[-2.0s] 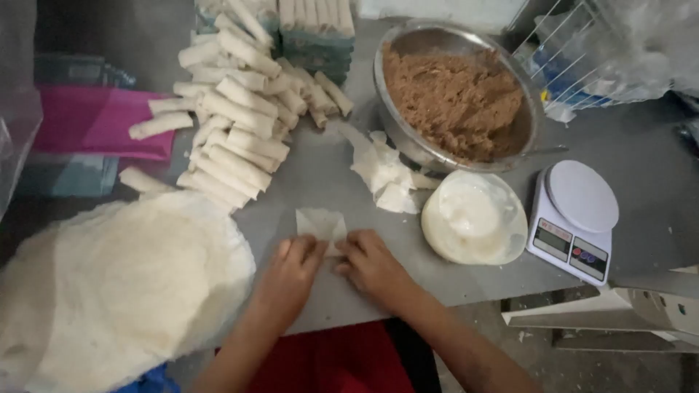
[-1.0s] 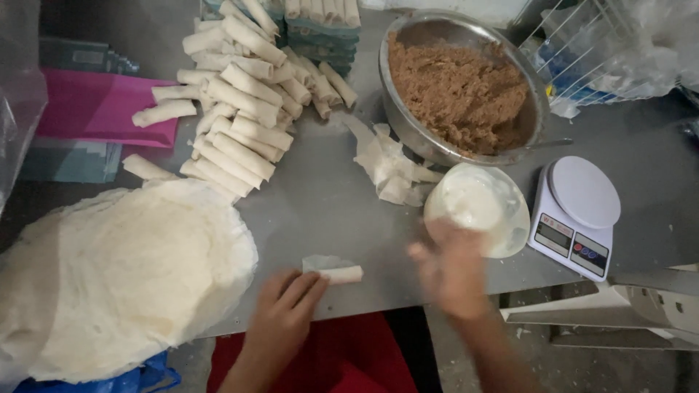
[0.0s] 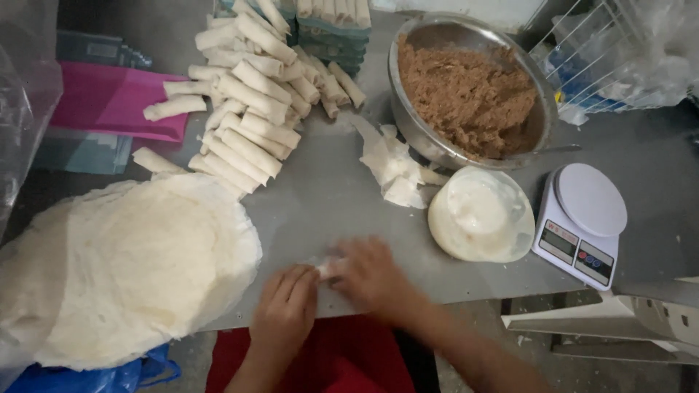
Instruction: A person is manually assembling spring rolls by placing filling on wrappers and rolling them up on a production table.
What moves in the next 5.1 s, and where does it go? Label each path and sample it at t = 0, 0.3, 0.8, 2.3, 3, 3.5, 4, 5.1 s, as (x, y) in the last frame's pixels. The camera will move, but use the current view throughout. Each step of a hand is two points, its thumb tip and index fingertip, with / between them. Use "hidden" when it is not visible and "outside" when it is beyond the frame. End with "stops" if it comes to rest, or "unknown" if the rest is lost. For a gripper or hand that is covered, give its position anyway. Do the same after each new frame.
spring roll: (328, 270) (314, 253) (316, 238) (263, 38) stops
thin wrapper made into a spring roll: hidden hidden hidden hidden (298, 232) (310, 255) (317, 260) (310, 278)
small bunch of round wrappers: (133, 267) (133, 267) (133, 267) (124, 262) (295, 233) (309, 256) (319, 241) (304, 304)
left hand: (315, 280)/(316, 274) (279, 280)/(283, 257) (281, 287)/(293, 271) (240, 249)/(234, 253) (247, 293)/(245, 278) (277, 305)/(267, 289) (265, 296)/(268, 284) (250, 273)/(264, 249)
right hand: (335, 285)/(332, 268) (326, 256)/(318, 246) (320, 231)/(315, 203) (248, 47)/(268, 12) (342, 279)/(339, 274) (311, 340)/(318, 310) (317, 278)/(314, 277) (343, 245)/(348, 247)

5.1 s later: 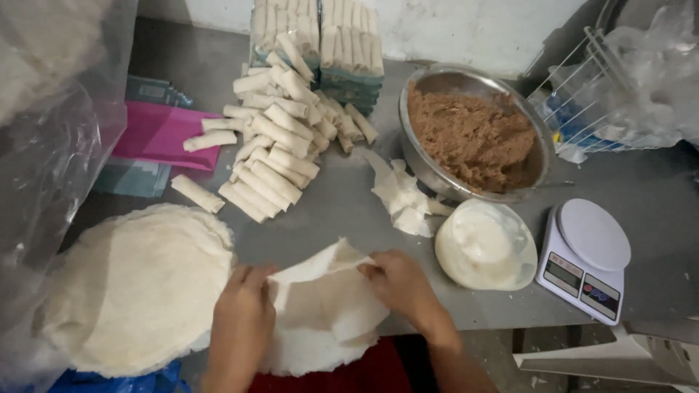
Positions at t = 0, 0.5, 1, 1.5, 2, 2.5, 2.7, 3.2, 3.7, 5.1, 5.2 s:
thin wrapper made into a spring roll: (325, 300) (345, 245) (369, 286) (338, 272) (340, 278) stops
small bunch of round wrappers: (322, 322) (189, 276) (152, 274) stops
metal fork: (552, 184) (552, 184) (552, 184) (531, 183) (478, 106) (465, 139) (439, 201) (388, 306) (378, 300) (506, 187) (535, 237)
left hand: (271, 292)/(284, 270) (120, 272)/(116, 282) (345, 253)/(331, 255) (343, 345)/(351, 320) (357, 331)/(351, 325) (348, 346)/(349, 334) (336, 346)/(334, 339) (340, 346)/(337, 337) (343, 344)/(346, 341) (419, 212)/(420, 203) (412, 214)/(413, 206)
right hand: (358, 269)/(362, 271) (400, 226)/(404, 223) (388, 261)/(386, 252) (531, 193)/(529, 200) (484, 98)/(480, 105) (482, 143)/(474, 149) (472, 216)/(452, 213) (430, 313)/(409, 308) (411, 302)/(390, 299) (511, 215)/(508, 198) (529, 204)/(531, 191)

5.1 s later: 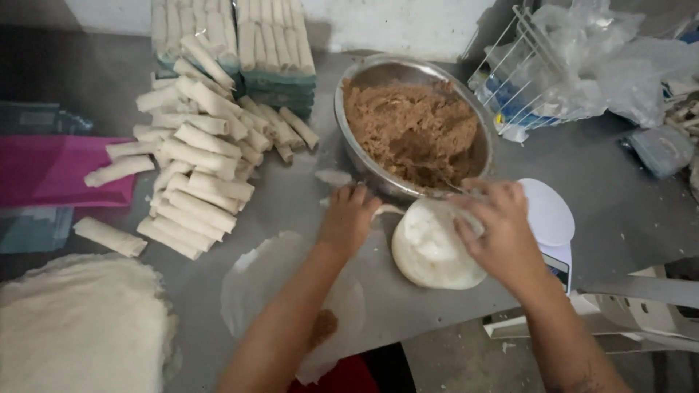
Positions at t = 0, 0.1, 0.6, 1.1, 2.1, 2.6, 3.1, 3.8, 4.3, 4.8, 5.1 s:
thin wrapper made into a spring roll: (293, 306) (293, 306) (293, 306) (293, 306) (293, 306) (293, 306) (277, 289) (289, 303) (286, 300) (293, 297) (293, 297)
metal fork: (450, 187) (484, 241) stops
steel bowl of brown filling: (413, 129) (413, 129) (413, 128) (416, 145) (421, 158) stops
torn wrapper scraps: (347, 194) (347, 201) (327, 219) hidden hidden hidden hidden hidden hidden hidden hidden
plastic tub of white paste: (439, 245) (439, 245) (439, 245) (450, 270) (451, 282) stops
left hand: (371, 218)/(371, 208) (364, 220)/(365, 212) (352, 229)/(344, 232) (289, 270)/(301, 258) outside unknown
right hand: (457, 218)/(452, 201) (473, 204)/(473, 191) (487, 162)/(486, 157) (495, 181)/(493, 174) unknown

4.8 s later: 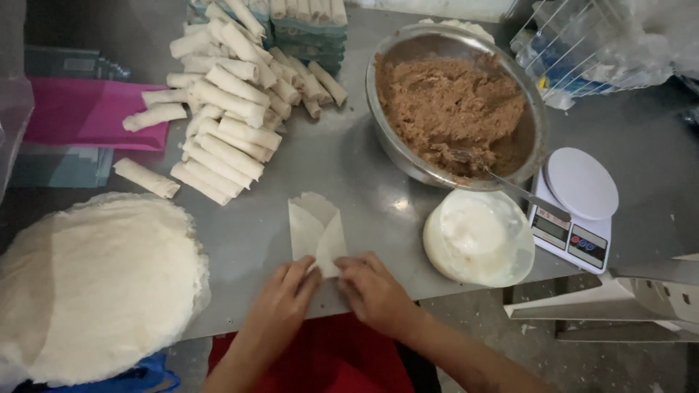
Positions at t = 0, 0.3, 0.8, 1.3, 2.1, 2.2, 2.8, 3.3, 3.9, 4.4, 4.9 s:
thin wrapper made into a spring roll: (318, 240) (317, 242) (320, 234) (318, 225) (326, 270) (326, 270) (324, 273) (315, 249) (164, 178) (153, 168) (153, 168)
small bunch of round wrappers: (104, 288) (104, 288) (104, 288) (104, 288) (104, 288) (104, 288) (104, 288) (104, 288) (104, 288) (104, 284) (268, 281)
left hand: (305, 288)/(319, 267) (311, 269)/(321, 265) (308, 253)/(311, 251) (303, 243)/(308, 232) (307, 288)/(314, 273) (308, 292)/(311, 279) (306, 289)/(309, 282) (299, 244)/(307, 238) (171, 203)/(165, 205) (201, 274)/(167, 270) (189, 303)/(187, 297)
right hand: (341, 287)/(340, 273) (347, 268)/(341, 267) (335, 253)/(336, 249) (332, 243)/(335, 235) (427, 250)/(460, 214) (426, 251)/(463, 207) (322, 303)/(314, 243) (328, 266)/(319, 245) (362, 255)/(361, 229) (409, 271)/(407, 249) (302, 257)/(318, 209)

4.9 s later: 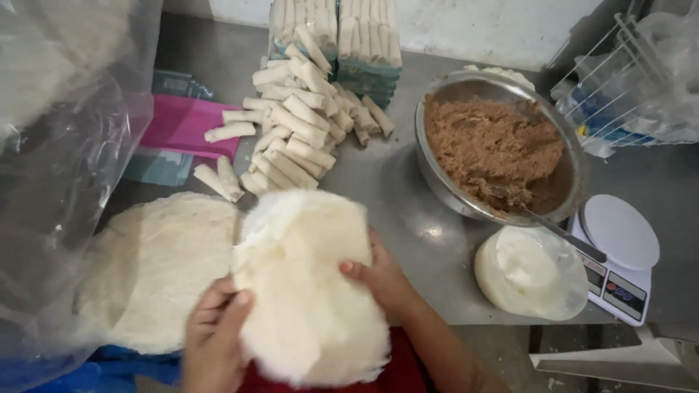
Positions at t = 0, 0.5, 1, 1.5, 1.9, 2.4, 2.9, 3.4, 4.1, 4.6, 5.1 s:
thin round wrapper: (309, 286) (348, 278) (333, 278) (378, 280) (367, 285) (331, 276) (334, 279) (418, 232) (349, 266) (347, 265) (360, 275)
small bunch of round wrappers: (309, 286) (348, 272) (229, 279) (169, 271) stops
left hand: (243, 295)/(242, 290) (299, 303)/(305, 305) (192, 293)/(200, 258) (325, 295)/(327, 274) (319, 289)/(324, 287) (281, 273)/(301, 262) (300, 269)/(297, 266) (222, 267)/(232, 253) (298, 303)/(290, 278) (310, 324)/(292, 284) (308, 316)/(278, 273)
right hand: (344, 267)/(358, 227) (318, 317)/(317, 302) (373, 274)/(366, 264) (349, 277)/(354, 284) (338, 292)/(333, 297) (350, 287)/(354, 284) (366, 272)/(353, 266) (412, 261)/(421, 245) (305, 328)/(308, 304) (321, 325)/(318, 308) (355, 291)/(355, 279)

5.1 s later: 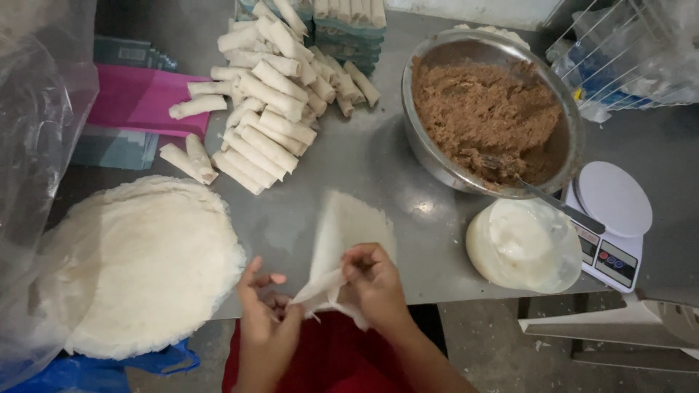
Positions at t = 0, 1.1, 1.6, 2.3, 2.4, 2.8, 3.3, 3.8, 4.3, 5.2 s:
thin round wrapper: (349, 257) (340, 285) (341, 295) (377, 271) (359, 287) (358, 229) (350, 252) stops
metal fork: (554, 202) (554, 202) (554, 202) (554, 202) (554, 202) (547, 200) (511, 90) (497, 127) (402, 283) (400, 277)
left hand: (296, 302)/(262, 259) (298, 304)/(318, 251) (303, 262)/(315, 246) (202, 236)/(202, 202) (330, 266)/(317, 220) (347, 286)/(362, 280) (352, 317)/(360, 301) (351, 312)/(355, 302) (351, 304)/(344, 306) (354, 320)/(352, 318)
right hand: (345, 273)/(344, 261) (362, 260)/(363, 257) (367, 254)/(365, 252) (377, 245)/(397, 257) (372, 242)/(392, 255) (500, 222)/(472, 210) (533, 102)/(527, 95) (503, 138)/(500, 148) (450, 291)/(426, 286) (446, 276)/(420, 274)

